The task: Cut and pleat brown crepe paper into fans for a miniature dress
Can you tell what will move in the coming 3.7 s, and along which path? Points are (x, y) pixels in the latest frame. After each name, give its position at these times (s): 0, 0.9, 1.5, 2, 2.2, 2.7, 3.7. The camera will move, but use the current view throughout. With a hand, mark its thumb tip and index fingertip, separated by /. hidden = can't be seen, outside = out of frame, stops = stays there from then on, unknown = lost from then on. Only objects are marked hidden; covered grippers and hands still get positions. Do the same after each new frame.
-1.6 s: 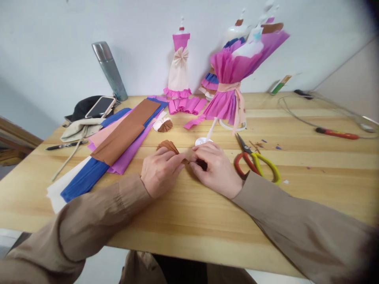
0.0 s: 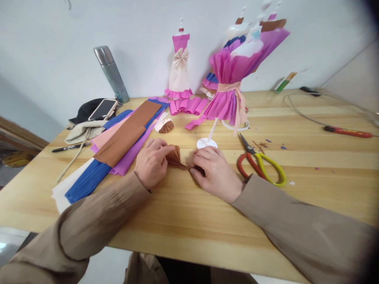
pleated brown paper fan: (173, 157) (171, 153) (169, 150) (169, 154) (171, 150) (177, 150) (178, 146)
pleated brown paper fan: (198, 170) hidden hidden hidden hidden hidden (197, 157)
left hand: (168, 154)/(177, 151) (181, 165)/(183, 167) (181, 164)/(179, 170) (178, 166)/(181, 172) (180, 166)/(180, 172) (185, 167)/(178, 176) (182, 163)/(177, 171)
right hand: (192, 167)/(192, 170) (188, 166)/(188, 168) (186, 167)/(188, 169) (188, 165)/(189, 170) (188, 165)/(189, 170) (191, 163)/(188, 165) (194, 166)/(194, 142)

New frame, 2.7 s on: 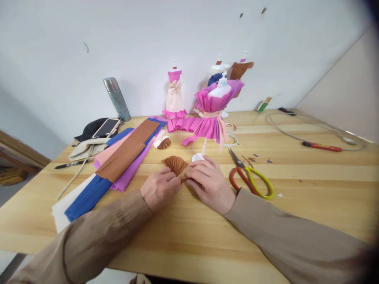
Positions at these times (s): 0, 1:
right hand: (187, 177)/(185, 179) (190, 180)/(189, 158)

